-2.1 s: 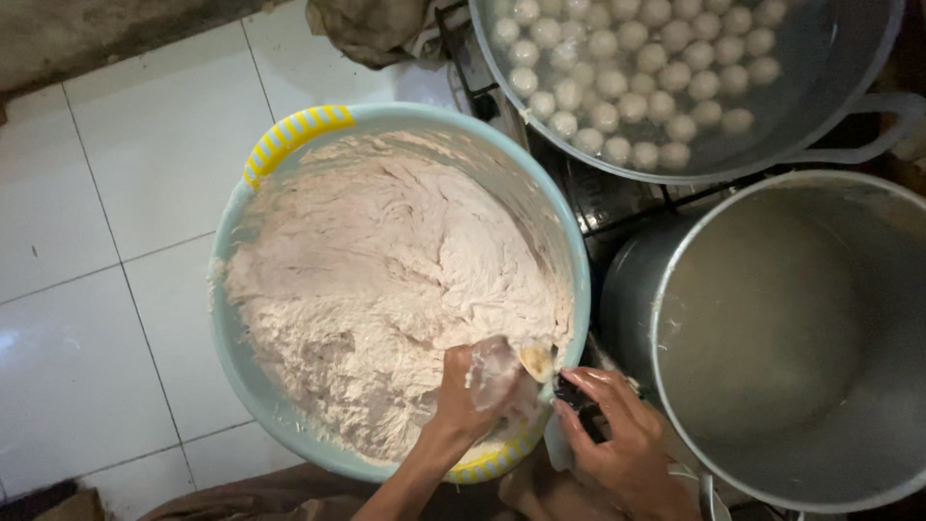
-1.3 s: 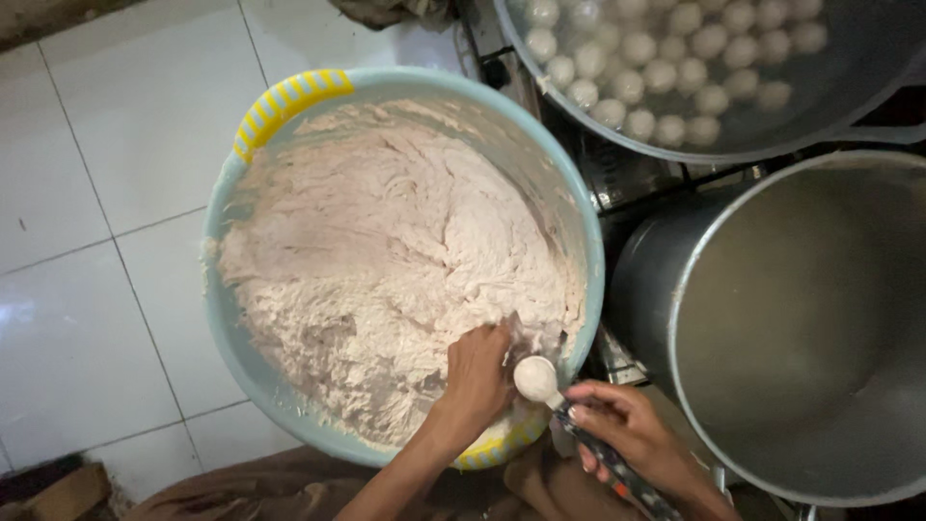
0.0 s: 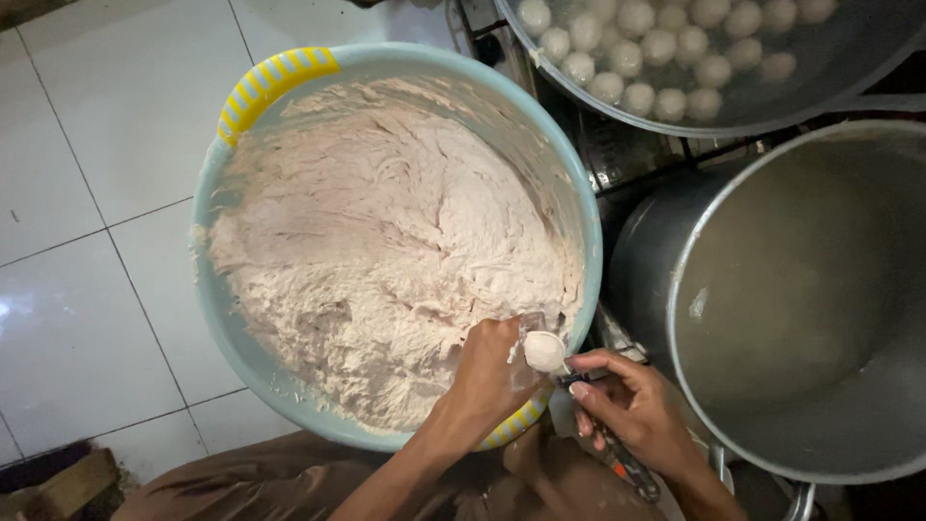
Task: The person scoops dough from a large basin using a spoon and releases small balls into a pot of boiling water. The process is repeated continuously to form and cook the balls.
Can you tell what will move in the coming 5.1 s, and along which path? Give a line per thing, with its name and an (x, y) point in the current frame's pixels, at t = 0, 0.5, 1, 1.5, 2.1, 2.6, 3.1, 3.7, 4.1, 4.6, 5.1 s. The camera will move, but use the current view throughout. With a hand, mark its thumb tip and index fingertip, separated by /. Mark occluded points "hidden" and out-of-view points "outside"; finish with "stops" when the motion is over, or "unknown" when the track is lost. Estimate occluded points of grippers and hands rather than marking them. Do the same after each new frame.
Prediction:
black-handled spoon: (590, 411) (608, 413) (751, 289) (765, 310) (564, 367) (575, 412) (748, 347) (601, 348) (577, 391) (585, 423) (750, 268)
dough ball: (544, 350) (560, 363) (699, 262) hidden hidden hidden hidden hidden hidden hidden hidden
dough ball: hidden hidden hidden hidden (523, 332) (519, 354) (714, 286) hidden hidden hidden hidden
dough ball: hidden hidden hidden hidden hidden hidden hidden hidden (533, 338) (529, 371) (720, 247)
left hand: (547, 369)/(538, 346) (505, 327)/(490, 317) (412, 177)/(385, 147) (495, 306)/(489, 279) (537, 346)/(534, 331) (517, 350)/(502, 334) (477, 330)/(471, 299) (532, 330)/(531, 330) (540, 358)/(536, 330) (515, 327)/(496, 320) (479, 151)/(470, 157)
right hand: (576, 392)/(565, 370) (611, 400)/(591, 378) (725, 294)/(731, 267) (747, 315)/(767, 285) (550, 377)/(559, 345) (555, 385)/(542, 375) (745, 325)/(727, 313) (594, 357)/(608, 327) (564, 378)/(557, 356) (576, 405)/(560, 394) (739, 275)/(747, 252)

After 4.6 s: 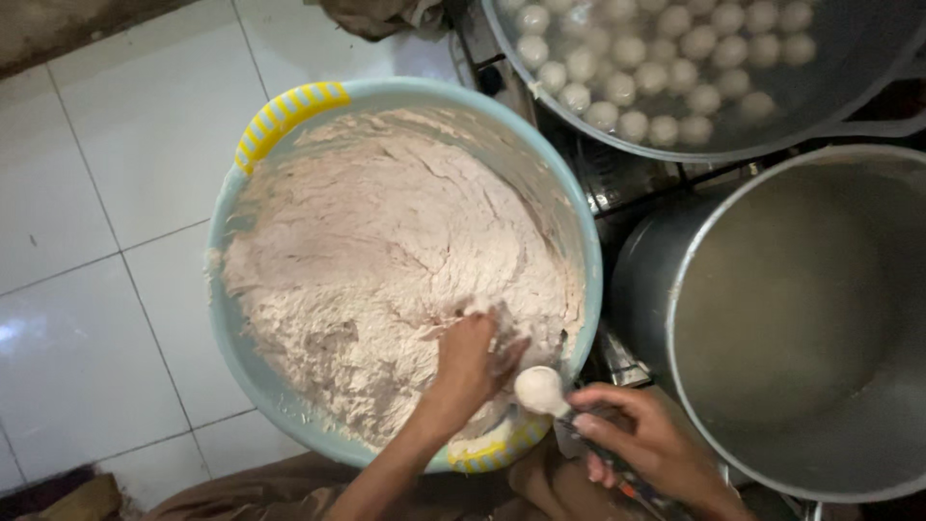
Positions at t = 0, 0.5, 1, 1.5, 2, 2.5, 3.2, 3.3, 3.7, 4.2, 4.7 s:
black-handled spoon: (596, 441) (759, 281) (796, 304) (574, 384) (574, 417) (696, 393) (580, 374) (579, 378) (587, 419) (766, 361) (622, 360)
dough ball: (538, 388) (728, 260) hidden hidden hidden hidden hidden hidden hidden hidden hidden
dough ball: hidden hidden hidden (530, 348) (522, 357) (652, 324) hidden hidden hidden hidden hidden
dough ball: hidden hidden hidden hidden hidden hidden (533, 338) (542, 342) (535, 362) (737, 294) hidden
left hand: (523, 343)/(503, 336) (485, 168)/(475, 174) (489, 335)/(471, 327) (539, 372)/(534, 361) (531, 378)/(508, 354) (480, 342)/(471, 324) (547, 352)/(543, 343) (554, 364)/(550, 339) (531, 385)/(512, 347) (485, 298)/(473, 274) (524, 334)/(521, 349)
right hand: (586, 422)/(570, 411) (748, 288)/(755, 265) (785, 318)/(803, 292) (566, 392)/(572, 357) (558, 390)/(544, 380) (697, 367)/(675, 356) (574, 388)/(583, 356) (569, 387)/(576, 357) (568, 397)/(556, 386) (760, 346)/(753, 329) (611, 377)/(622, 340)

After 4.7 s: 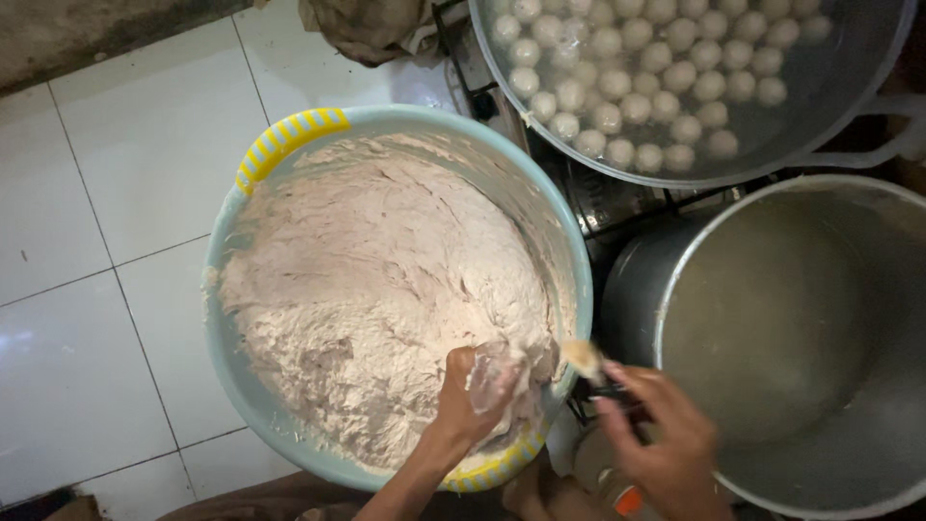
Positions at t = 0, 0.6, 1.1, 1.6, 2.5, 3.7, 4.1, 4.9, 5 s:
black-handled spoon: (613, 389) (574, 446) (595, 459) (775, 333) (554, 413) (760, 357) (563, 414) (630, 456) (705, 443)
dough ball: hidden (529, 385) (545, 408) (737, 305) hidden hidden hidden hidden hidden
dough ball: hidden hidden hidden hidden hidden hidden (524, 380) (578, 402) (662, 370)
left hand: (518, 361)/(514, 376) (529, 401)/(517, 387) (496, 365)/(481, 355) (384, 307)/(372, 313) (530, 401)/(523, 382) (451, 360)/(441, 343) (541, 396)/(534, 383) (493, 382)/(483, 367) (473, 377)/(461, 361)
right hand: (603, 407)/(613, 370) (557, 423)/(547, 411) (589, 454)/(572, 429) (758, 340)/(767, 316) (543, 426)/(546, 396) (741, 370)/(759, 349) (551, 422)/(562, 388) (623, 442)/(608, 426) (698, 411)/(685, 398)

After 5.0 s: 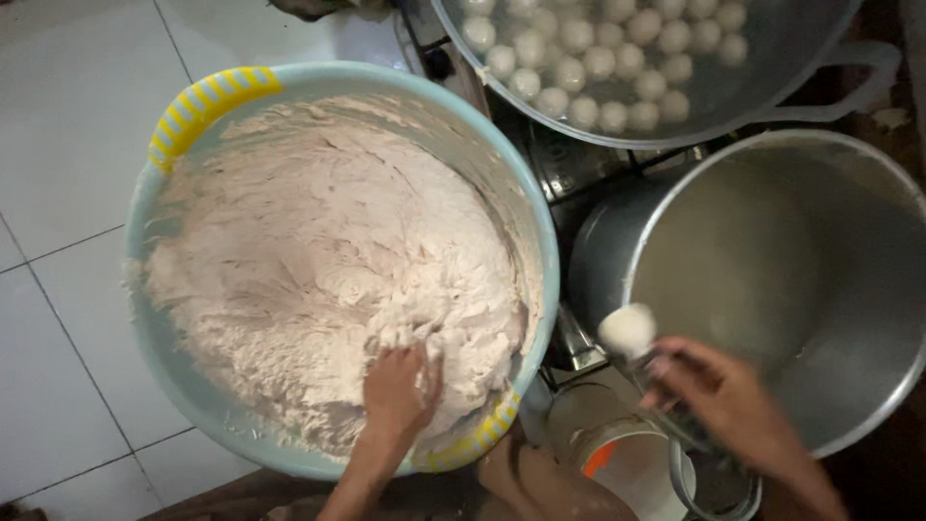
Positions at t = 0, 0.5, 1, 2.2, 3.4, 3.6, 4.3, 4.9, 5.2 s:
black-handled spoon: (670, 398) (641, 321) (531, 391) (718, 298) (536, 416) (536, 425) (655, 371) (658, 324) (518, 382)
dough ball: hidden hidden (491, 362) (683, 271) hidden hidden hidden hidden hidden
dough ball: hidden hidden hidden hidden (490, 364) (486, 373) (612, 324) hidden hidden
left hand: (438, 355)/(424, 340) (445, 344)/(441, 333) (501, 376)/(494, 355) (452, 350)/(437, 346) (497, 387)/(493, 354) (488, 390)/(481, 366) (408, 298)/(402, 293) (455, 310)/(447, 298) (413, 330)/(444, 325)
right hand: (663, 367)/(650, 356) (631, 330)/(636, 303) (522, 398)/(520, 371) (709, 299)/(707, 282) (522, 401)/(514, 383) (515, 405)/(506, 394) (649, 357)/(630, 342) (635, 338)/(648, 307) (509, 394)/(503, 356)

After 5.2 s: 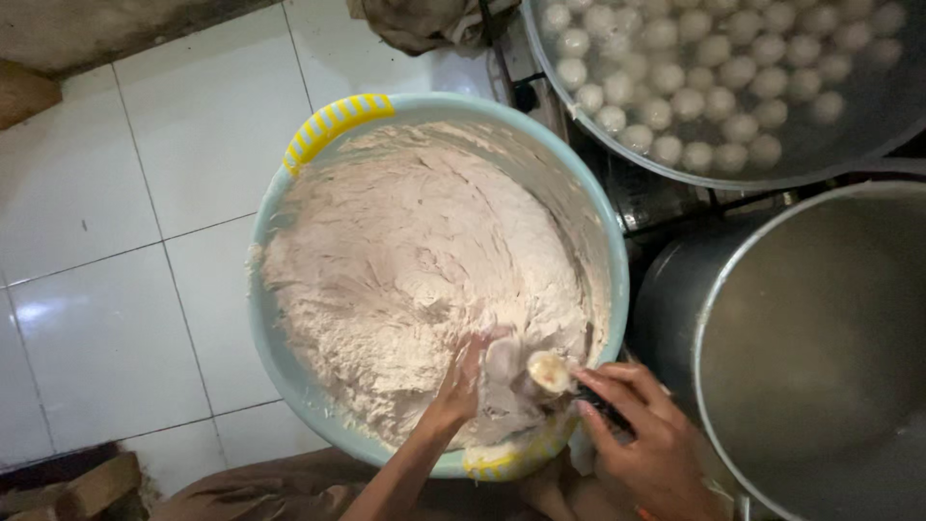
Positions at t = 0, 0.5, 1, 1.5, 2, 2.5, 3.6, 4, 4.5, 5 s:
black-handled spoon: (593, 401) (582, 394) (594, 440) (787, 368) (798, 333) (597, 405) (803, 374) (743, 384) (593, 412) (598, 462)
dough ball: hidden (542, 362) (542, 376) (753, 307) hidden hidden hidden hidden hidden hidden
dough ball: hidden hidden hidden hidden hidden (556, 368) (774, 327) hidden hidden hidden
dough ball: hidden hidden hidden hidden hidden hidden hidden hidden (555, 374) (542, 401)
left hand: (490, 338)/(517, 338) (560, 377)/(548, 360) (544, 393)/(537, 373) (510, 342)/(500, 330) (515, 364)/(504, 336) (563, 388)/(556, 372) (519, 367)/(514, 349) (537, 359)/(534, 361) (562, 388)/(559, 375) (539, 389)/(520, 369)
right hand: (582, 411)/(580, 372) (568, 403)/(575, 371) (573, 409)/(558, 401) (781, 340)/(759, 333) (783, 343)/(796, 311) (581, 414)/(586, 383) (794, 366)/(781, 355) (717, 393)/(733, 357) (582, 415)/(581, 388) (581, 437)/(569, 429)

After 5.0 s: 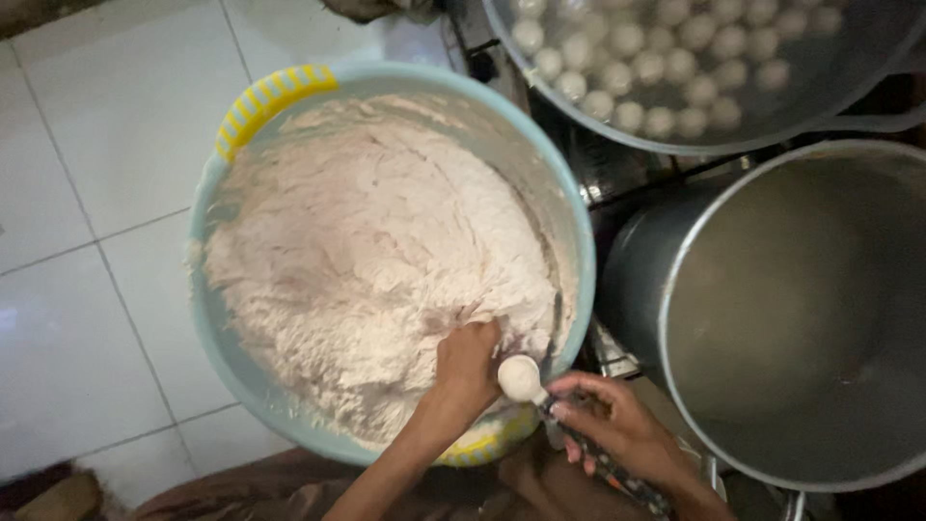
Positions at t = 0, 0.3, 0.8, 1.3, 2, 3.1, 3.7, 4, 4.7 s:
black-handled spoon: (577, 433) (756, 345) (753, 340) (567, 373) (568, 415) (651, 332) (564, 398) (568, 415) (771, 294)
dough ball: (519, 376) (721, 294) hidden hidden hidden hidden hidden hidden hidden
dough ball: hidden hidden hidden hidden hidden hidden (519, 339) (515, 355) (724, 262)
left hand: (516, 364)/(496, 345) (487, 351)/(479, 333) (481, 353)/(470, 336) (510, 346)/(503, 353) (513, 363)/(501, 341) (509, 330)/(515, 298) (530, 365)/(526, 332) (509, 359)/(496, 328) (406, 279)/(392, 281)
right hand: (559, 410)/(547, 403) (750, 335)/(732, 324) (730, 345)/(745, 312) (555, 380)/(560, 348) (549, 392)/(539, 379) (646, 344)/(657, 308) (556, 375)/(543, 363) (554, 384)/(537, 379) (750, 291)/(754, 269)

